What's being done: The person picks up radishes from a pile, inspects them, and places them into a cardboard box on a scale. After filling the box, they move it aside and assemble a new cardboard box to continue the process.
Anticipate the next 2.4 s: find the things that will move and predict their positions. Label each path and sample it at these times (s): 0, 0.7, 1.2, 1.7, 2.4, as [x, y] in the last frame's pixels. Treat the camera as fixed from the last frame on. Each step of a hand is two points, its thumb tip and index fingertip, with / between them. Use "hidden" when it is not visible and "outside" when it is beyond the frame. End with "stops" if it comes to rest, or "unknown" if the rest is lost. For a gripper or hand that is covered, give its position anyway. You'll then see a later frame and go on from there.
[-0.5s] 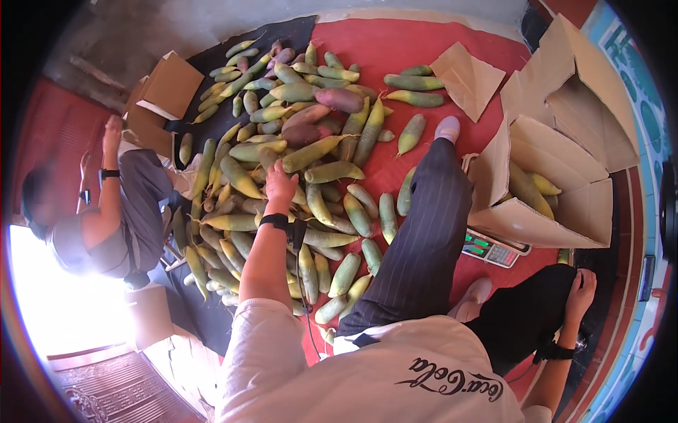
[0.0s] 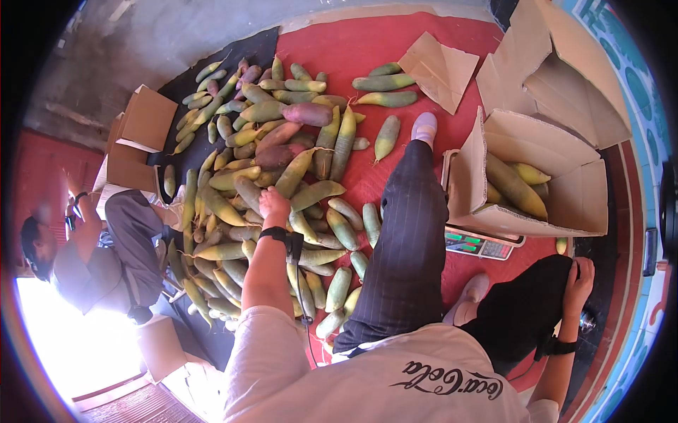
long yellow-green radish: [295, 173] [324, 239] [324, 215] [501, 319] [551, 176]
left hand: [287, 202]/[272, 191] [310, 251]/[314, 250] [280, 279]/[299, 252] [454, 307]/[465, 289] [433, 229]/[451, 224]
right hand: [577, 263]/[578, 260] [579, 274]/[581, 270] [581, 287]/[586, 279] [541, 317]/[564, 301] [577, 200]/[583, 181]

